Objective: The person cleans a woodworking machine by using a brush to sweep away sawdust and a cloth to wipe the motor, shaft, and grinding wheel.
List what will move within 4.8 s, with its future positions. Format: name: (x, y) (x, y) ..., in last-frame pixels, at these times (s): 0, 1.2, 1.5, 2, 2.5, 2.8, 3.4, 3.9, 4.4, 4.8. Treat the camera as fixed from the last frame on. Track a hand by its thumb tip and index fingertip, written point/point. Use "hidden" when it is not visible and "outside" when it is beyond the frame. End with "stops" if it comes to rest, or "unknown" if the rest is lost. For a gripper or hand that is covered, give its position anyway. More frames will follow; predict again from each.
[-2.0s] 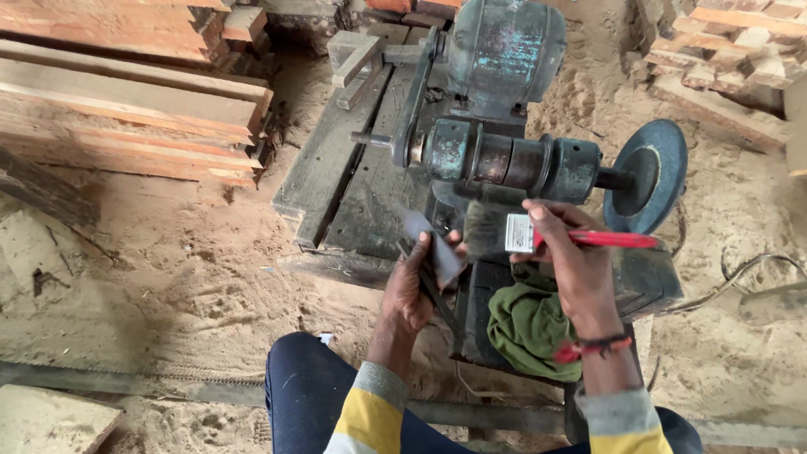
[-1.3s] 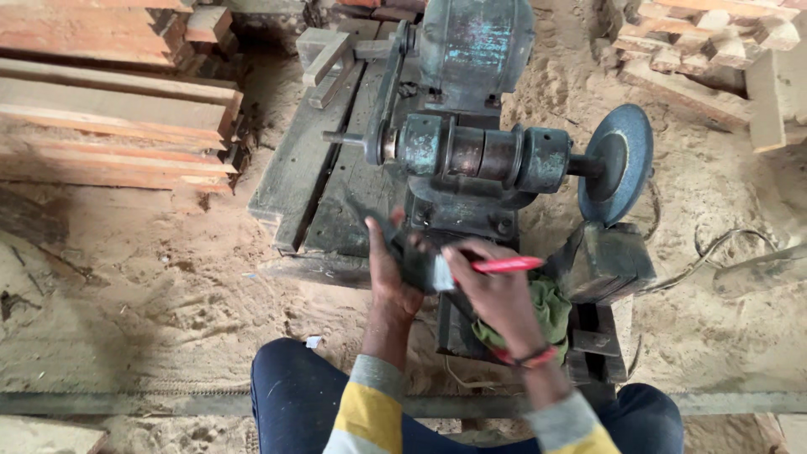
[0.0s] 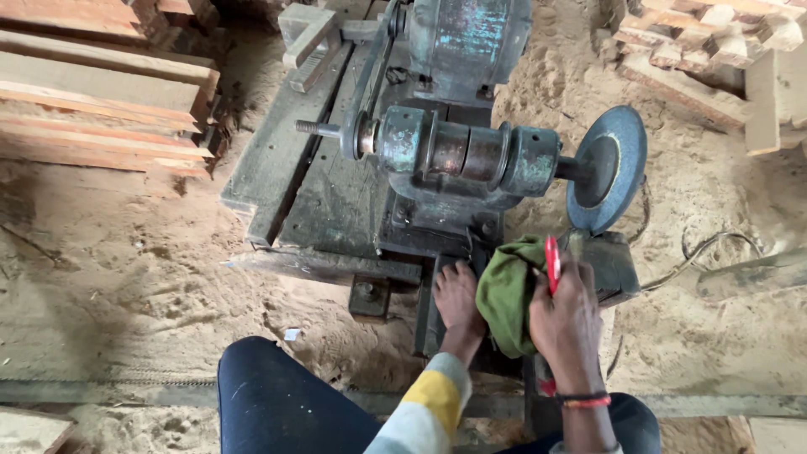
red-handled paintbrush: (552, 271) (480, 324) stops
green cloth: (509, 293) (386, 128) (389, 128) (380, 173) (373, 119) (379, 98) (388, 151) (382, 133) (377, 187) (408, 222)
flat dark metal scraper blade: (482, 250) (475, 267) stops
thin metal file: (470, 247) (473, 283) stops
left hand: (475, 271)/(463, 267) (435, 116)/(422, 123) (439, 138)/(422, 112) (420, 205)/(415, 160) (436, 87)/(427, 94) (433, 113)/(412, 98) (409, 187)/(406, 168) (408, 149)/(406, 137) (415, 205)/(374, 183) (416, 231)/(411, 213)
right hand: (545, 279)/(557, 258) (472, 135)/(480, 142) (449, 174)/(459, 129) (434, 189)/(446, 143) (430, 187)/(445, 138) (434, 175)/(446, 150) (435, 186)/(449, 145) (436, 183)/(455, 142) (427, 184)/(443, 130) (458, 209)/(473, 187)

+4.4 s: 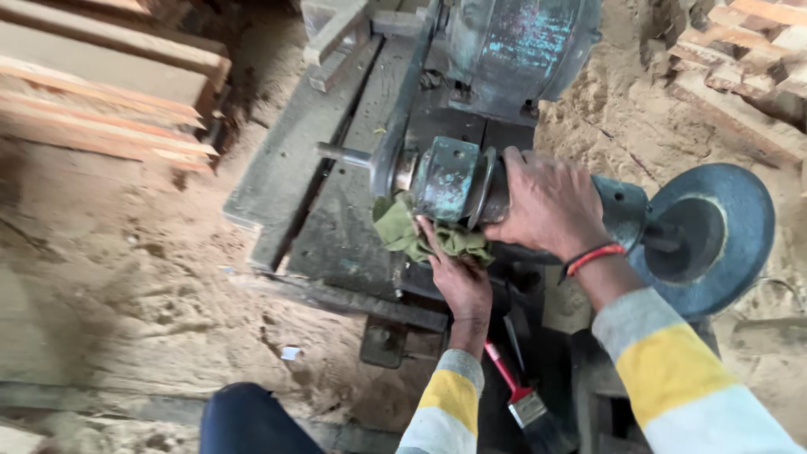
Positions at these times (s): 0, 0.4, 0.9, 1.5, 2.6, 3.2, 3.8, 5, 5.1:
green cloth: (426, 235) (456, 269) (336, 270) (374, 251) (396, 249) stops
flat dark metal scraper blade: (520, 318) (525, 324) (533, 331) (536, 317) (519, 318) (504, 250) (495, 238) (506, 260) (504, 263)
left hand: (464, 250)/(418, 220) (463, 284)/(458, 260) (311, 294)/(304, 284) (428, 251)/(420, 222) (499, 284)/(498, 288) (502, 192)/(486, 130) (473, 230)/(486, 132) (466, 234)/(484, 141) (465, 233)/(484, 140)
right hand: (488, 235)/(517, 169) (538, 290)/(558, 260) (530, 356)/(548, 335) (511, 356)/(527, 353) (548, 360)/(545, 321) (513, 269)/(534, 244) (497, 251)/(512, 231) (501, 279)/(530, 251) (501, 286)/(529, 256)

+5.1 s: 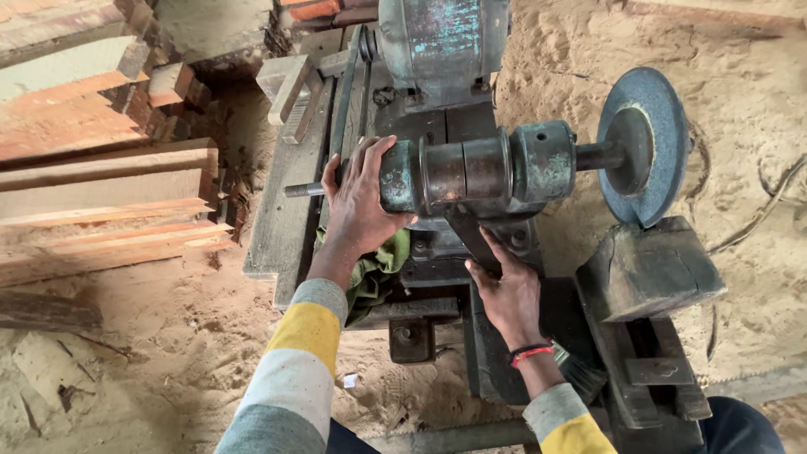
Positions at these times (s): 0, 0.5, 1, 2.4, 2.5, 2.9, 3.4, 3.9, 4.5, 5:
flat dark metal scraper blade: (472, 240) (468, 232) (454, 228) (497, 228) (502, 231) (502, 230) (498, 226) (505, 228) (501, 216) (503, 212)
right hand: (468, 263)/(485, 225) (475, 248)/(470, 245) (450, 240)/(457, 223) (484, 229)/(495, 209) (491, 236)/(502, 214) (490, 241)/(487, 224) (499, 234)/(490, 216) (509, 241)/(508, 223) (505, 218)/(508, 212) (504, 210)/(511, 208)

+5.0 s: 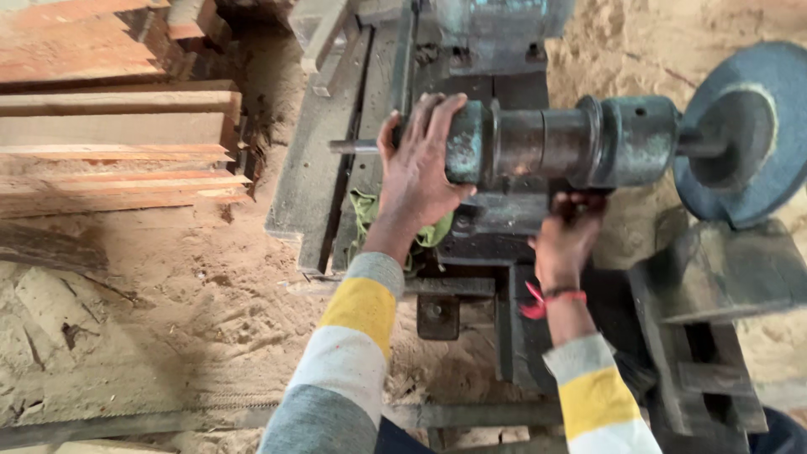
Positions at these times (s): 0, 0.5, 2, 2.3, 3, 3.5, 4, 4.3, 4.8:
flat dark metal scraper blade: (564, 202) (493, 205) (488, 205) (490, 207) (491, 215) (485, 213) (485, 205) (483, 215) (486, 205)
right hand: (565, 199)/(575, 198) (492, 209)/(514, 183) (480, 209)/(498, 183) (488, 213)/(510, 182) (491, 227)/(513, 194) (478, 238)/(502, 208) (477, 235)/(489, 208) (475, 243)/(500, 210) (474, 229)/(487, 202)

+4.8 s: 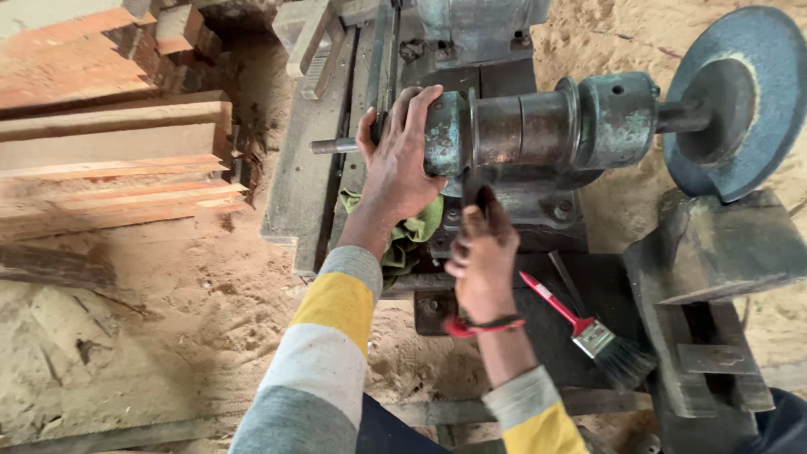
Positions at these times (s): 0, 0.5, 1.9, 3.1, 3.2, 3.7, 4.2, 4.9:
flat dark metal scraper blade: (474, 193) (480, 184) (531, 184) (506, 195) (506, 186) (506, 188) (504, 212) (500, 196)
right hand: (463, 218)/(476, 190) (475, 185)/(486, 167) (520, 195)/(527, 188) (504, 218)/(513, 194) (492, 226)/(508, 207) (503, 210)/(521, 179) (507, 232)/(512, 208) (520, 225)/(512, 183)

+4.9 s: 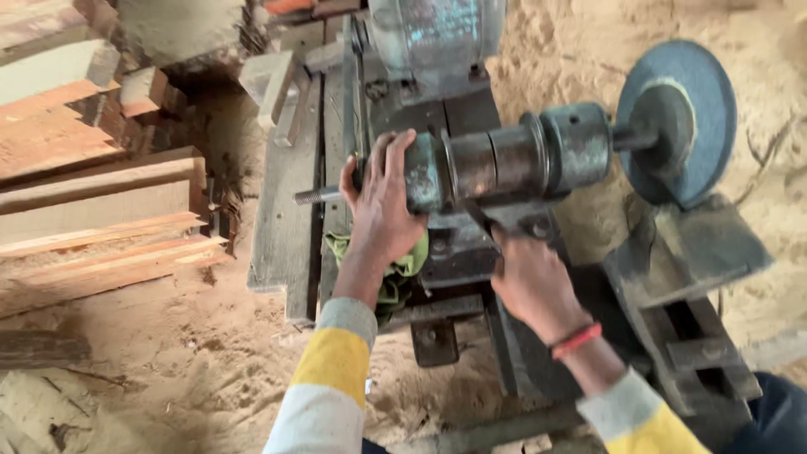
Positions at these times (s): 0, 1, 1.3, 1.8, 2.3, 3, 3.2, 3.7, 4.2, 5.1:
flat dark metal scraper blade: (482, 222) (492, 225) (479, 228) (485, 220) (492, 214) (493, 219) (504, 224) (491, 219) (510, 215) (520, 222)
left hand: (425, 214)/(409, 127) (410, 218)/(398, 133) (401, 220)/(395, 135) (401, 219)/(395, 133) (411, 224)/(401, 139) (424, 226)/(407, 139) (422, 218)/(406, 130) (424, 223)/(407, 133) (418, 218)/(401, 126) (412, 222)/(402, 139)
right hand: (503, 248)/(491, 209) (490, 249)/(494, 236) (474, 245)/(484, 202) (485, 235)/(485, 212) (484, 224)/(483, 204) (488, 234)/(487, 207) (502, 230)/(509, 195) (492, 239)/(503, 200) (511, 237)/(516, 207) (518, 224)/(502, 215)

